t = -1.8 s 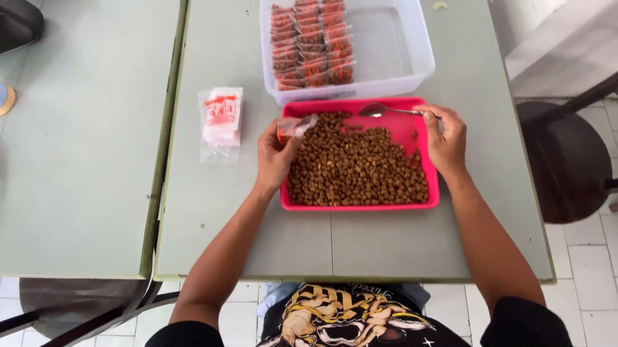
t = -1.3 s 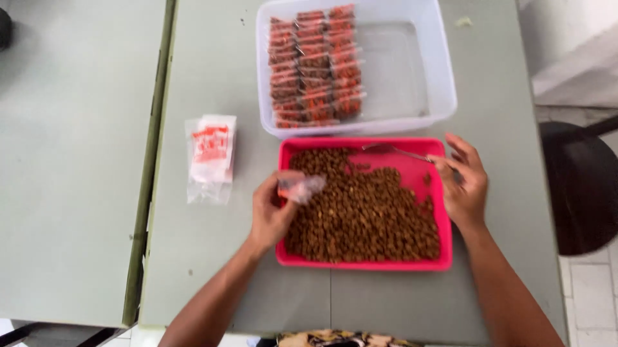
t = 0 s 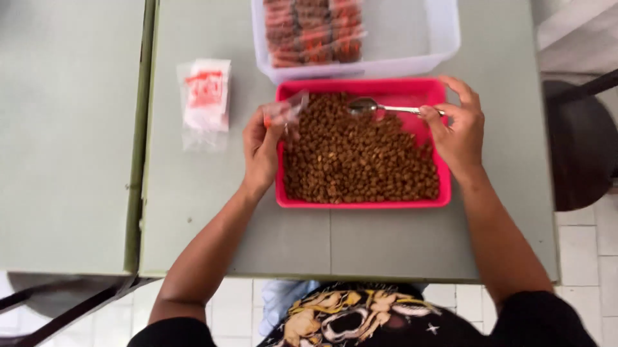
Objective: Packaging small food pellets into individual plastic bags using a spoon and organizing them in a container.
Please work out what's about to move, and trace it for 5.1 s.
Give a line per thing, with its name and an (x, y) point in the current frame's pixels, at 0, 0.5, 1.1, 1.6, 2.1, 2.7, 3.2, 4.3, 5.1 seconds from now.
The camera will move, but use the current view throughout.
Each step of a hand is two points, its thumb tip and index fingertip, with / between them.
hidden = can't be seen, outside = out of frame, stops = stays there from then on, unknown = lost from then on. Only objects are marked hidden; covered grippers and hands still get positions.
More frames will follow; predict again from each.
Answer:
metal spoon: (396, 109) (401, 107) (379, 116) (363, 123) (374, 121) (444, 97) (445, 100) (430, 102) (411, 116)
small clear plastic bag with orange print: (285, 112) (284, 111) (273, 109) (278, 110) (286, 114) (312, 102) (321, 106) (338, 112) (350, 125)
left hand: (279, 116)/(289, 112) (274, 121)/(286, 111) (264, 119)/(280, 112) (271, 118)/(283, 124) (286, 118)/(291, 121) (317, 106)/(317, 113) (327, 115)/(328, 105) (345, 129)/(339, 118) (354, 140)/(353, 128)
right hand: (423, 105)/(424, 110) (433, 105)/(437, 124) (364, 113)/(347, 101) (416, 132)/(384, 122) (398, 122)/(384, 123) (479, 84)/(467, 87) (476, 80)/(465, 86) (472, 88)/(461, 95) (439, 105)/(436, 106)

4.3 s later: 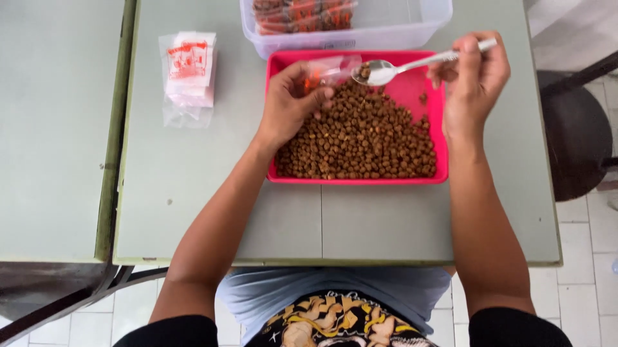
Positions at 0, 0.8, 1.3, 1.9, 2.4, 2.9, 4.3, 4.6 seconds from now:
metal spoon: (423, 62) (403, 75) (377, 90) (448, 49) (439, 71) (433, 99) (425, 103) (430, 93)
small clear plastic bag with orange print: (326, 73) (339, 87) (338, 100) (320, 68) (312, 63) (335, 77) (308, 60) (298, 52)
left hand: (333, 92)/(327, 81) (343, 103)/(343, 91) (339, 94)/(343, 102) (316, 68)/(318, 70) (325, 83)/(313, 55) (341, 102)/(338, 67) (328, 82)/(308, 78) (314, 72)/(309, 61)
right hand: (468, 40)/(456, 52) (433, 58)/(429, 62) (395, 88)/(390, 84) (489, 39)/(477, 43) (469, 50)/(459, 58) (442, 88)/(453, 74) (450, 78)/(472, 62) (445, 79)/(453, 78)

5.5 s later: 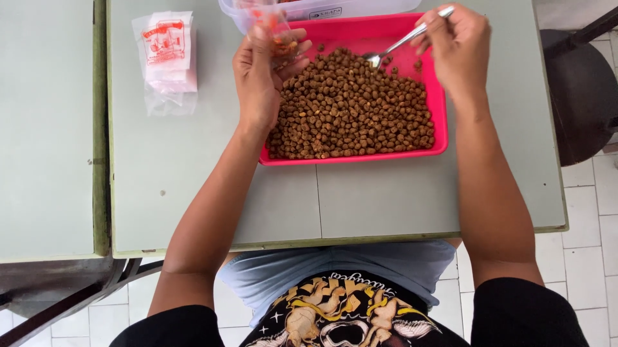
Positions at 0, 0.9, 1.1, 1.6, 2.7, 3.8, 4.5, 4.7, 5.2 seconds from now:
metal spoon: (406, 39) (368, 88) (366, 87) (375, 73) (384, 63) (395, 54) (397, 52) stops
left hand: (260, 33)/(288, 28) (302, 47)/(295, 44) stops
right hand: (429, 11)/(417, 25) (360, 87)/(362, 90) (357, 94)/(360, 95) (370, 74)/(371, 68) (385, 49)/(387, 44) (402, 32)/(403, 27) (406, 30)/(407, 27) stops

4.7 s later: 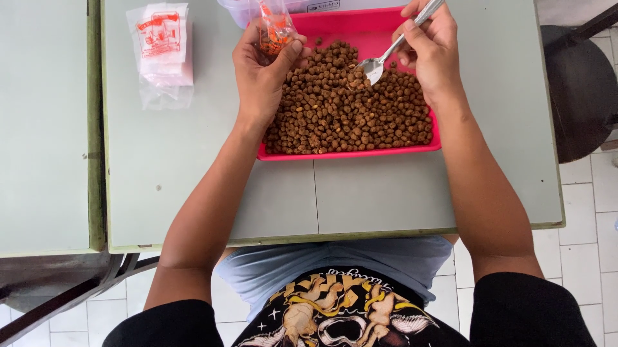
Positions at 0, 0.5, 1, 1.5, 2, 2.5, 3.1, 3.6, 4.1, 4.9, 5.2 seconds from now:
metal spoon: (396, 44) (397, 43) (399, 44) (400, 43) (400, 40) (399, 38) (429, 22) (428, 23) (422, 29) (383, 50) (374, 64)
small clear plastic bag with orange print: (275, 28) (275, 27) (276, 27) (275, 28) (275, 29) (281, 31) (322, 45) (327, 51) (333, 55) (325, 63) (331, 76)
left hand: (299, 40)/(291, 37) (299, 40)/(290, 37) (298, 42)/(292, 38) (297, 41)/(292, 38) (299, 41)/(292, 39) (306, 47)/(298, 42) (330, 68)/(321, 62) (329, 74)/(326, 59) (332, 77)/(330, 51) (324, 62)/(331, 75) (333, 77)/(342, 79)
right hand: (406, 22)/(407, 17) (408, 22)/(408, 17) (406, 23)/(407, 17) (408, 22)/(407, 16) (409, 20)/(410, 15) (406, 18)/(411, 15) outside outside/(464, 5) (432, 6)/(457, 5) (382, 43)/(395, 46) (362, 61)/(372, 61)

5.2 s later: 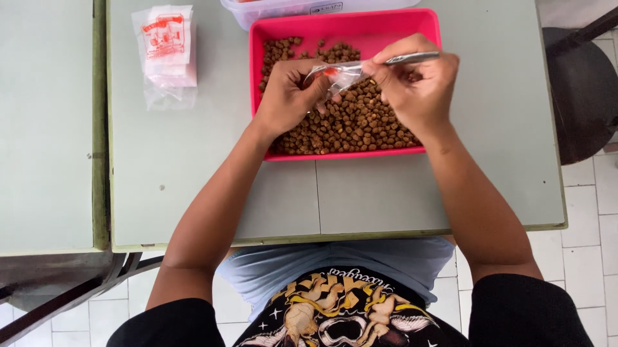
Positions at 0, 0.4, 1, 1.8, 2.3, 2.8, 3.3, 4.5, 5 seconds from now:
metal spoon: (377, 65) (378, 63) (450, 7) (447, 20) (387, 84) (387, 77) (405, 54) (399, 71) (395, 73)
small clear plastic bag with orange print: (334, 77) (332, 71) (318, 41) (301, 36) (291, 34) (290, 37) (289, 36) (291, 46) (289, 50)
left hand: (336, 77)/(345, 79) (333, 73)/(343, 75) (317, 51)/(325, 52) (321, 60)/(314, 47) (312, 50)/(305, 35) (313, 48)/(303, 46) (312, 48)/(304, 45) (313, 51)/(302, 50) (312, 51)/(307, 50)
right hand: (365, 62)/(375, 62) (367, 63)/(375, 62) outside (462, 7)/(466, 9) (380, 87)/(383, 89) (384, 70)/(388, 67) (414, 38)/(418, 45) (404, 50)/(408, 57) (401, 49)/(409, 60)

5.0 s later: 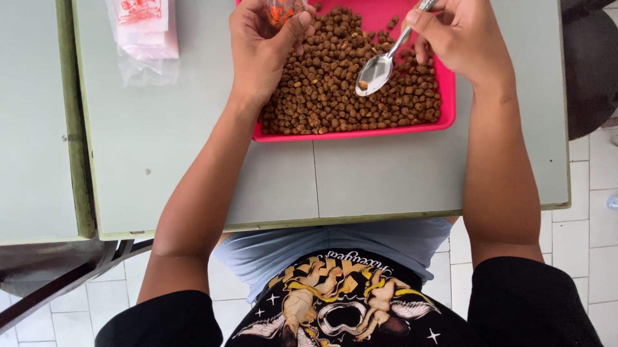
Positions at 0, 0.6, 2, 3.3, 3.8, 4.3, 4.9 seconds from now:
metal spoon: (400, 40) (393, 48) (400, 42) outside outside (451, 3) (442, 12)
small clear plastic bag with orange print: (281, 12) (281, 13) (282, 13) (322, 22) outside stops
left hand: (308, 13)/(302, 12) (306, 11)/(301, 11) (307, 14)/(300, 10) (334, 37)/(332, 29) outside stops
right hand: (409, 12)/(417, 25) (399, 26)/(408, 50) (410, 16)/(419, 27) outside outside/(463, 14) outside/(472, 13) outside/(460, 20)

